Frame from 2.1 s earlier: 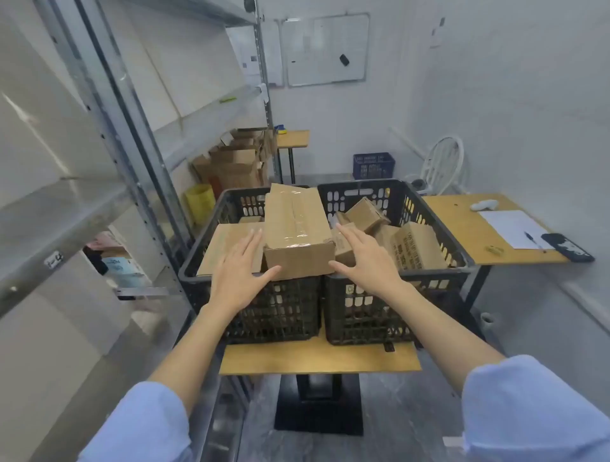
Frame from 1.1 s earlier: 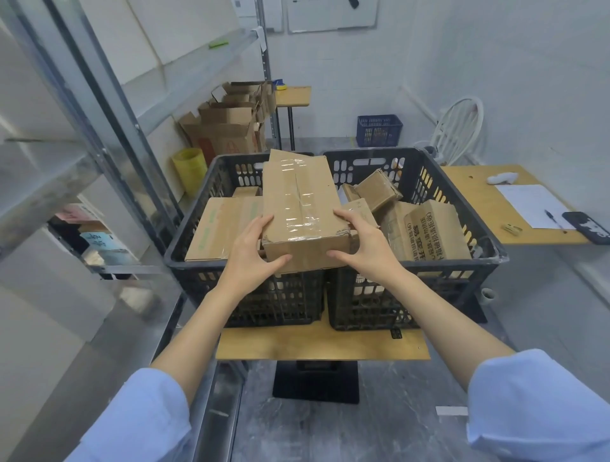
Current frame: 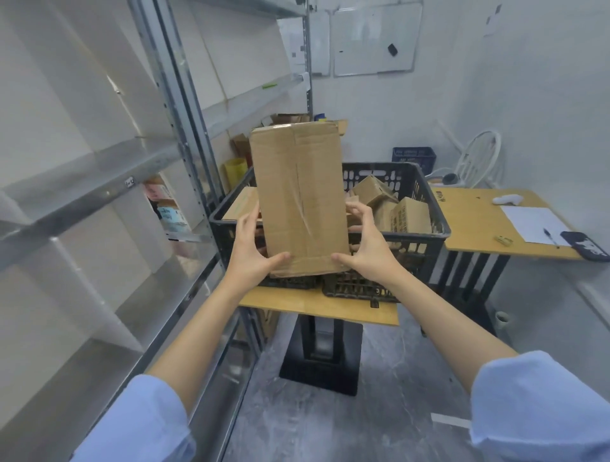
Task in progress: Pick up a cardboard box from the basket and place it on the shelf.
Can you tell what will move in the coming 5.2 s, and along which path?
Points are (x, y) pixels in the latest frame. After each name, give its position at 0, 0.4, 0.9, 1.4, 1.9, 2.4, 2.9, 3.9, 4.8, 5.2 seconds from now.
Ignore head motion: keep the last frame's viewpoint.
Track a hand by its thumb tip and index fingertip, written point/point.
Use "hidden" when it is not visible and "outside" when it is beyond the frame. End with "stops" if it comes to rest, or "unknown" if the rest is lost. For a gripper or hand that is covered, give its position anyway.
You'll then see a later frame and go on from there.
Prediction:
large taped cardboard box marked 7786: (300, 198) (280, 227) (260, 238) (259, 228) (259, 229) (247, 229) (209, 223) hidden hidden hidden
left hand: (296, 250)/(261, 198) (264, 258)/(238, 219) (241, 260)/(212, 220) (241, 258)/(212, 218) (238, 272)/(212, 220) (232, 278)/(206, 242) (215, 297)/(156, 252) unknown
right hand: (329, 255)/(344, 202) (310, 251)/(325, 207) (290, 254)/(309, 215) (287, 243)/(312, 208) (288, 274)/(309, 207) (279, 284)/(298, 222) (255, 263)/(267, 208) unknown

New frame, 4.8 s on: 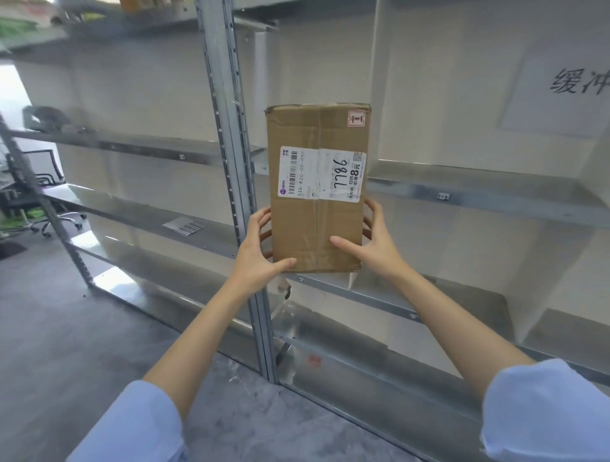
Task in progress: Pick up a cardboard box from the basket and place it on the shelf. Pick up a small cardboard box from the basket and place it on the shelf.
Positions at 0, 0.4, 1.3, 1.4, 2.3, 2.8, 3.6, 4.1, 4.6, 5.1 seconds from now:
large taped cardboard box marked 7786: (317, 188) (298, 142) (329, 111) (335, 112) (334, 112) (334, 112) hidden hidden hidden hidden
left hand: (300, 257)/(272, 206) (273, 191)/(259, 162) (271, 168)/(274, 148) (274, 169)/(277, 149) (296, 171)/(303, 151) (417, 203)/(432, 178) outside unknown
right hand: (331, 238)/(360, 196) (309, 183)/(334, 148) (332, 146)/(357, 119) (334, 148)/(361, 121) (332, 156)/(350, 138) (472, 213)/(512, 185) unknown

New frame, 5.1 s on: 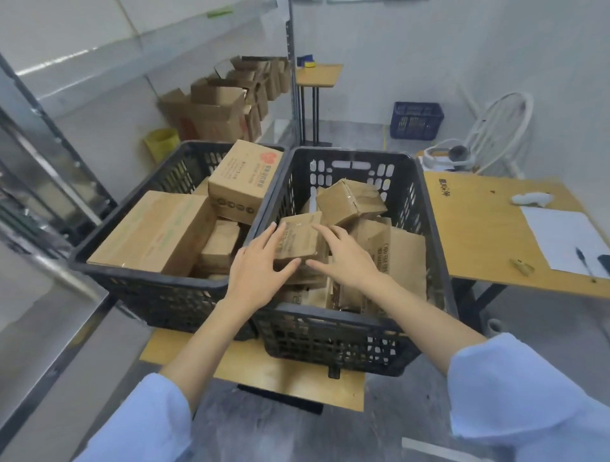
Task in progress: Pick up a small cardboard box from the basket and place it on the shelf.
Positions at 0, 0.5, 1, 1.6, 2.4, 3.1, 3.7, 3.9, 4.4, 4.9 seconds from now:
small cardboard box marked 1-2: (299, 238) (303, 239) (312, 246) (308, 218) (304, 196) (249, 223) (114, 272) (12, 351) hidden hidden
left hand: (300, 255)/(282, 218) (306, 257)/(290, 215) (313, 280)/(292, 232) (303, 254)/(285, 209) (297, 222)/(271, 176) (238, 265)/(204, 226) (146, 341)/(78, 277) (81, 424)/outside unknown
right hand: (306, 259)/(314, 219) (305, 271)/(310, 236) (328, 279)/(328, 243) (320, 253)/(325, 220) (319, 229)/(335, 176) (274, 246)/(293, 212) (170, 324)/(186, 237) (104, 390)/(117, 276) unknown

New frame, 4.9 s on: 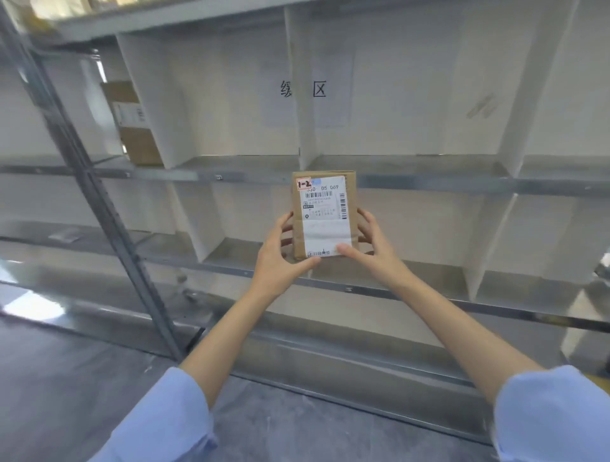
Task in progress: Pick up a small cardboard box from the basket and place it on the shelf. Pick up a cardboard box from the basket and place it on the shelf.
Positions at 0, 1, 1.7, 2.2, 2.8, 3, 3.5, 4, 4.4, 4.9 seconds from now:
small cardboard box marked 1-2: (324, 214) (156, 182) (185, 135) (189, 138) (164, 138) (164, 138) hidden hidden hidden hidden
left hand: (321, 256)/(294, 211) (163, 215)/(138, 179) (159, 165)/(156, 146) (161, 164)/(159, 147) (166, 173)/(168, 153) (192, 183)/(197, 162) (310, 224)/(326, 192) outside outside unknown
right hand: (335, 244)/(355, 205) (173, 201)/(190, 169) (199, 149)/(209, 126) (204, 155)/(215, 133) (204, 163)/(217, 145) (220, 180)/(237, 158) (340, 237)/(375, 214) outside unknown

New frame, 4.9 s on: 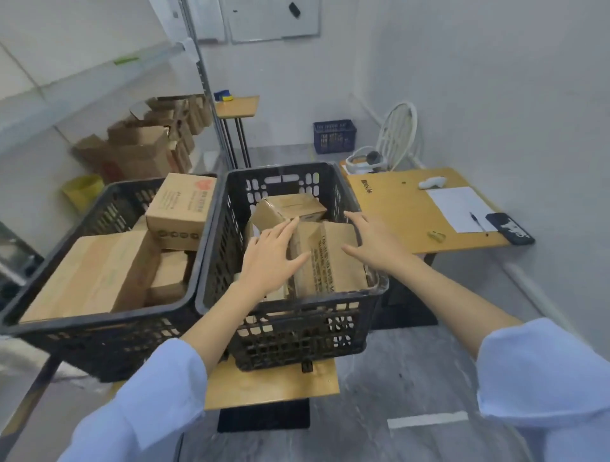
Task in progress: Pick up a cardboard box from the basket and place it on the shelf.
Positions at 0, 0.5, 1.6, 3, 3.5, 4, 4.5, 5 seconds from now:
narrow printed cardboard box marked 1-1: (335, 257) (338, 259) (327, 248) (250, 231) (115, 308) hidden hidden hidden
left hand: (310, 246)/(297, 212) (337, 243)/(319, 214) (319, 244)/(297, 214) (249, 271)/(179, 220) (149, 362)/(51, 328) unknown
right hand: (340, 244)/(345, 210) (342, 243)/(342, 216) (323, 229)/(327, 199) (270, 250)/(262, 187) (182, 335)/(159, 257) outside unknown

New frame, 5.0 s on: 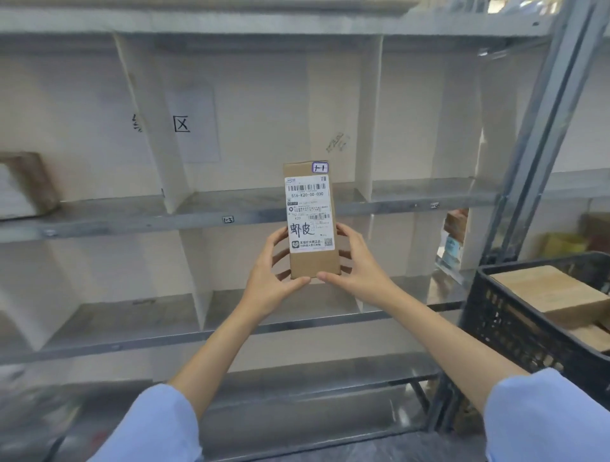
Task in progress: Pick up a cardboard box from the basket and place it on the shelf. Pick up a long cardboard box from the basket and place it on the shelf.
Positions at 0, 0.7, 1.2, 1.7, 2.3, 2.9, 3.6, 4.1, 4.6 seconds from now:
narrow printed cardboard box marked 1-1: (312, 219) (116, 245) outside outside outside outside outside outside hidden
left hand: (312, 276)/(292, 227) (135, 310)/(92, 262) outside outside outside outside outside outside outside/(21, 254)
right hand: (315, 275)/(333, 224) (138, 299)/(151, 244) outside outside outside outside outside outside (13, 294)/(46, 259)

